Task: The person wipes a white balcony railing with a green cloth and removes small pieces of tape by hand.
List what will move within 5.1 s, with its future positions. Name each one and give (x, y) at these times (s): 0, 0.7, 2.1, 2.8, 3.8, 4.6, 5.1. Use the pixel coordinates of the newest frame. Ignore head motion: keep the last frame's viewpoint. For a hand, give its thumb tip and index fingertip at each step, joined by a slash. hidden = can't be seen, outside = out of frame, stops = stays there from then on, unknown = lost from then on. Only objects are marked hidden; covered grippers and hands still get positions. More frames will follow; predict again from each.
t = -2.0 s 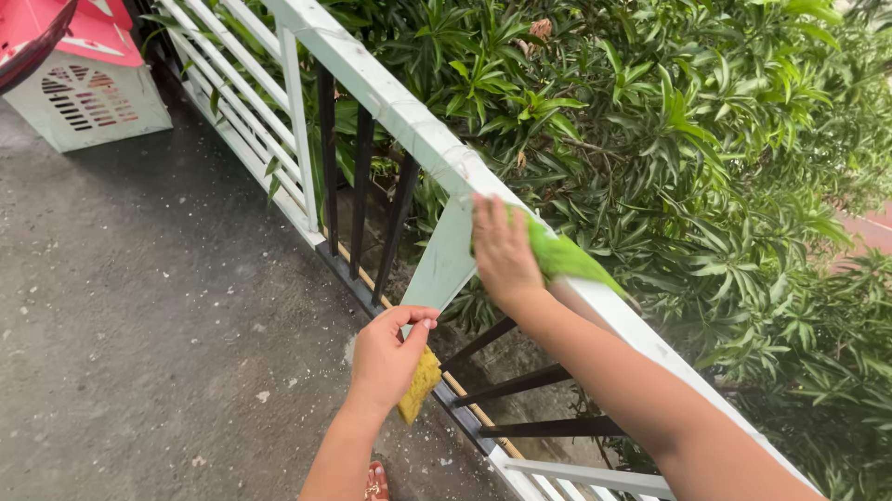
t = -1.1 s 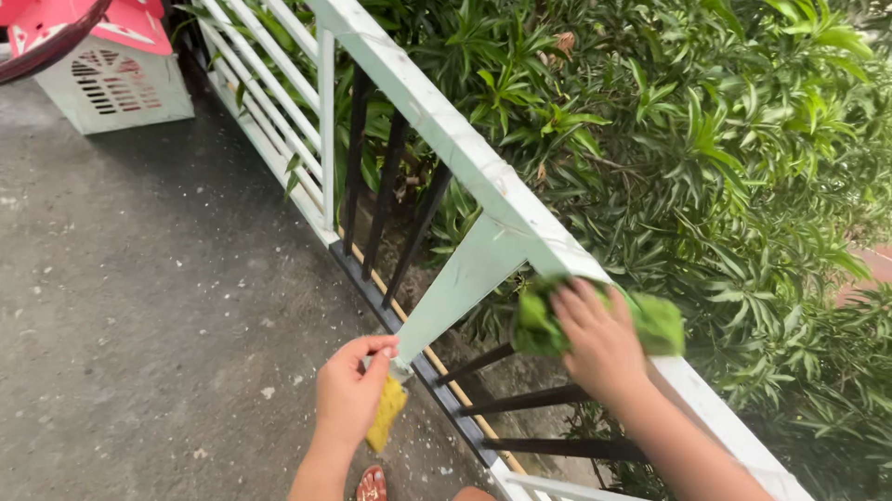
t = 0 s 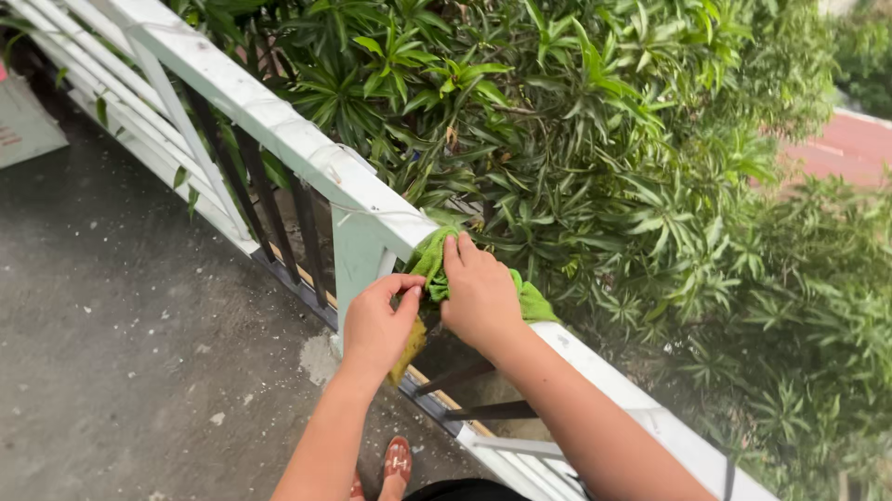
green cloth: (460, 273) (461, 281) (384, 212) (370, 203) (387, 243) (579, 318) (446, 278)
yellow sponge: (408, 348) (414, 347) (385, 263) (384, 270) (289, 255) (380, 262) (386, 263)
left hand: (416, 289)/(418, 279) (426, 284)/(429, 274) (400, 262)/(397, 252) (402, 264)/(397, 259) (306, 226)/(311, 217) (396, 274)/(398, 255) (400, 275)/(405, 264)
right hand: (457, 299)/(455, 239) (479, 309)/(462, 254) (383, 204)/(385, 186) (376, 200)/(378, 188) (399, 256)/(398, 219) (587, 329)/(587, 272) (417, 280)/(437, 249)

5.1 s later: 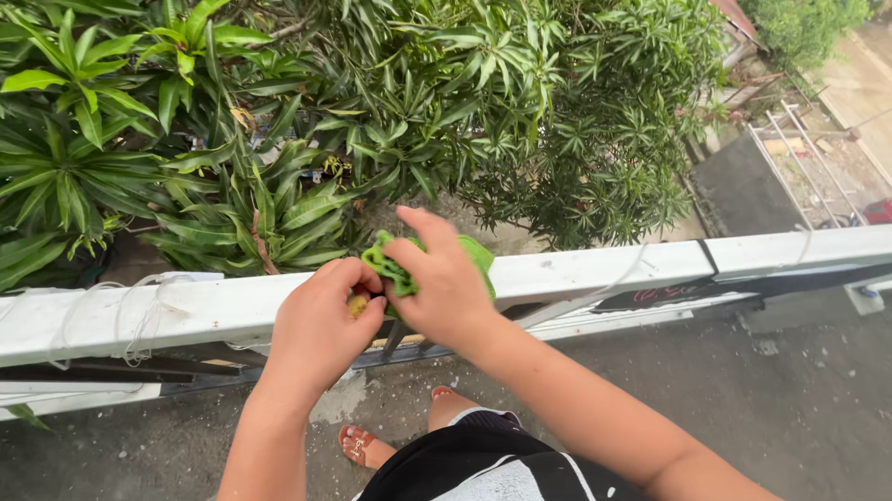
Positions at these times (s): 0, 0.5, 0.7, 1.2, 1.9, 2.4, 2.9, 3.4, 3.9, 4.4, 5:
green cloth: (418, 264) (513, 255) (400, 270) (499, 226) (77, 279) (276, 221) (196, 278) (183, 299) (177, 298) (212, 300) (203, 287)
yellow sponge: (357, 303) (373, 297) (361, 333) (194, 410) hidden hidden hidden hidden hidden hidden hidden
left hand: (380, 302)/(373, 287) (392, 290)/(386, 282) (369, 287)/(363, 275) (162, 366)/(150, 356) (170, 357)/(150, 347) (103, 302)/(6, 288) (78, 305)/(51, 294) (65, 306)/(60, 303) (63, 311)/(56, 304) (63, 313)/(56, 306) (73, 306)/(66, 305)
right hand: (394, 288)/(386, 246) (520, 269)/(529, 235) (407, 299)/(405, 258) (514, 221)/(508, 194) (13, 311)/outside (274, 179)/(271, 165) (163, 317)/(130, 283) (203, 312)/(141, 272) (190, 319)/(128, 272) (217, 303)/(164, 259) (192, 310)/(133, 274)

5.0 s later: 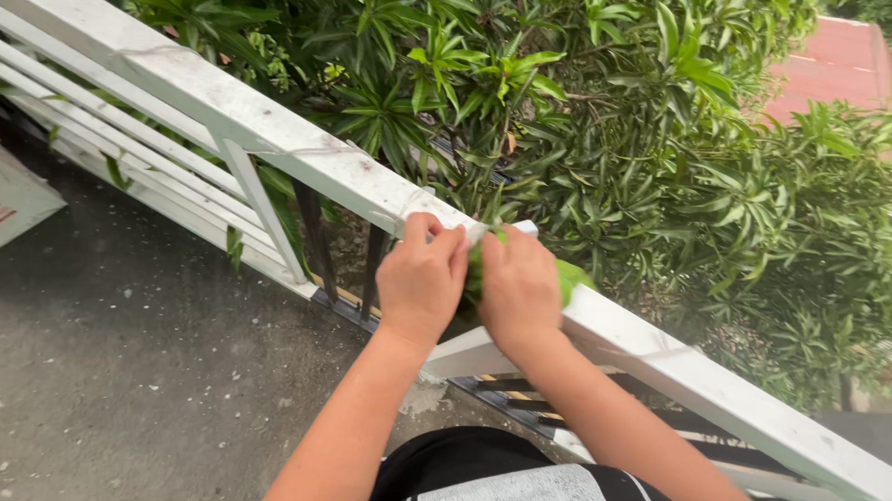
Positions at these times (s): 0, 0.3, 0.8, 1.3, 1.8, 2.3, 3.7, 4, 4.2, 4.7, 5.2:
green cloth: (523, 276) (536, 312) (513, 256) (540, 308) (619, 228) (436, 229) (451, 249) (446, 252) (440, 247) (451, 255) (549, 174)
left hand: (466, 243)/(460, 238) (463, 243)/(459, 236) (460, 246)/(454, 244) (461, 244)/(456, 237) (474, 268)/(462, 247) (501, 333)/(508, 294) (383, 258)/(381, 241) (378, 255)/(377, 239) (374, 251)/(373, 233) (374, 254)/(373, 238) (459, 287)/(459, 253)
right hand: (494, 285)/(491, 239) (569, 331)/(546, 269) (522, 266)/(519, 243) (548, 313)/(539, 270) (629, 223)/(640, 191) (433, 252)/(443, 193) (451, 253)/(448, 217) (451, 255)/(443, 219) (444, 245)/(437, 219) (462, 257)/(455, 216) (544, 161)/(554, 130)

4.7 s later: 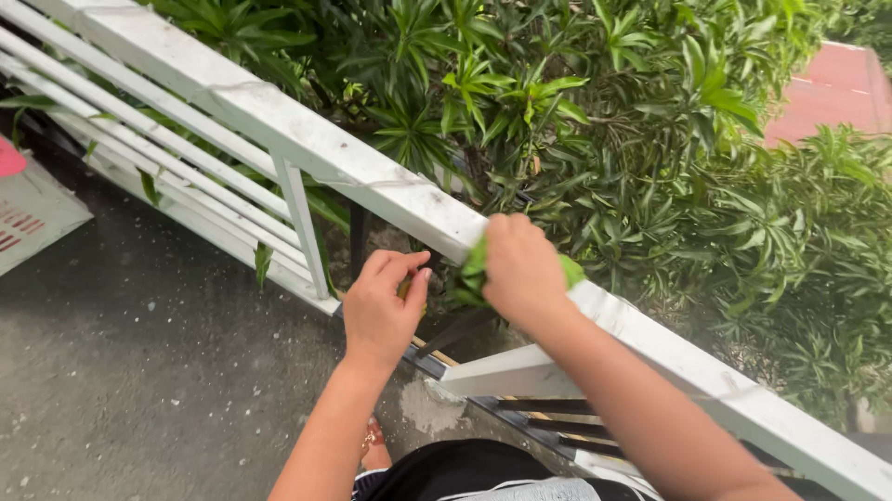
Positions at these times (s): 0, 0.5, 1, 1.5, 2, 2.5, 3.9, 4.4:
green cloth: (491, 273) (599, 201) (501, 257) (410, 223) (398, 209) (425, 236) (451, 227) (417, 216)
yellow sponge: (406, 289) hidden hidden hidden hidden hidden hidden (377, 295)
left hand: (425, 271)/(424, 255) (504, 305)/(506, 272) (508, 333)/(519, 309) (502, 328)/(511, 307) (510, 325)/(515, 303) (506, 319)/(508, 306) (372, 287)/(367, 282) (375, 246)/(369, 240)
right hand: (501, 276)/(497, 236) (595, 188)/(605, 161) (510, 283)/(503, 208) (422, 240)/(438, 195) (397, 221)/(425, 181) (452, 247)/(424, 181) (462, 243)/(429, 183) (421, 231)/(404, 164)

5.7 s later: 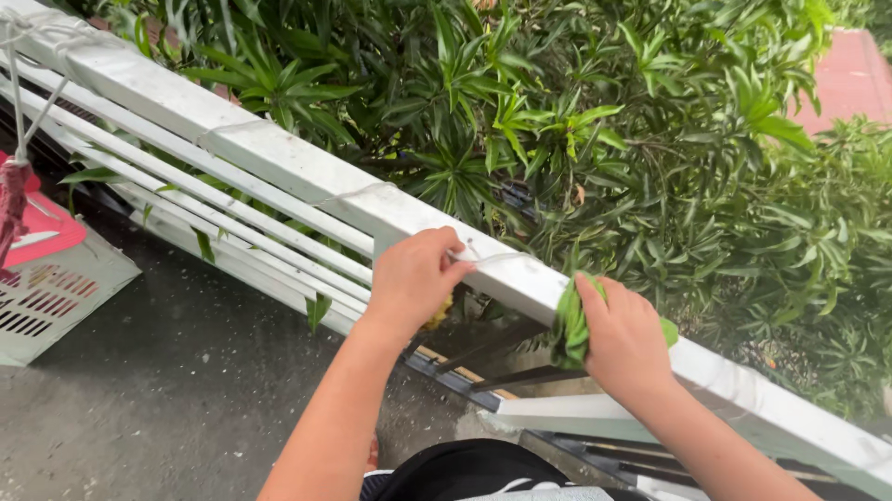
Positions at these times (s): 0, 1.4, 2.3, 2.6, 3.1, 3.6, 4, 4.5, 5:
green cloth: (583, 323) (598, 321) (592, 294) (455, 233) (486, 263) (384, 214) (429, 235) (449, 252) (423, 241)
yellow sponge: (438, 310) (443, 319) hidden hidden hidden hidden (424, 353) (413, 356) (404, 363)
left hand: (471, 268)/(455, 252) (475, 261)/(463, 262) (482, 286)/(472, 286) (493, 321)/(484, 302) (466, 321)/(453, 307) (428, 291)/(413, 279) (411, 307)/(396, 295) (394, 314)/(380, 302) (382, 316)/(367, 305)
right hand: (591, 342)/(578, 277) (571, 346)/(595, 282) (593, 295)/(581, 251) (456, 235)/(441, 183) (495, 285)/(482, 210) (392, 233)/(396, 185) (425, 246)/(438, 206) (470, 264)/(429, 208) (444, 252)/(398, 201)

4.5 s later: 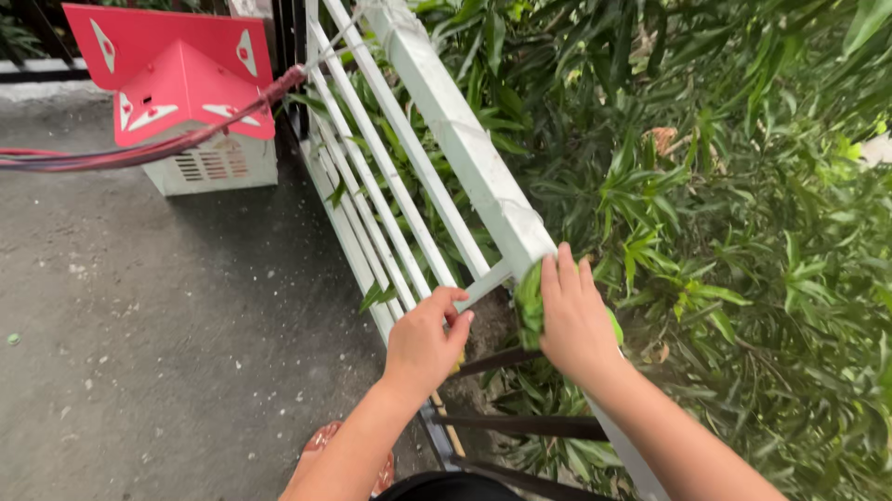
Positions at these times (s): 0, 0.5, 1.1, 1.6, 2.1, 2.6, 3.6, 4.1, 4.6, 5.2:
green cloth: (541, 303) (528, 280) (549, 276) (538, 275) (513, 283) (502, 258) (508, 258) (603, 296) (506, 209) (524, 219)
yellow sponge: (457, 360) (448, 359) (446, 359) (444, 356) (444, 358) (483, 327) (474, 286) hidden hidden (497, 313)
left hand: (467, 316)/(463, 299) (459, 309)/(454, 293) (456, 311)/(452, 298) (451, 305)/(447, 291) (453, 304)/(447, 291) (500, 281)/(495, 266) (490, 245)/(488, 229) (519, 247)/(520, 220) (529, 287)/(530, 268) (511, 248)/(506, 233)
right hand: (549, 327)/(551, 258) (537, 301)/(531, 235) (539, 304)/(515, 255) (546, 305)/(514, 252) (535, 303)/(497, 259) (504, 284)/(495, 229) (512, 282)/(536, 226) (627, 278)/(613, 267) (483, 188)/(525, 131) (519, 246)/(543, 202)

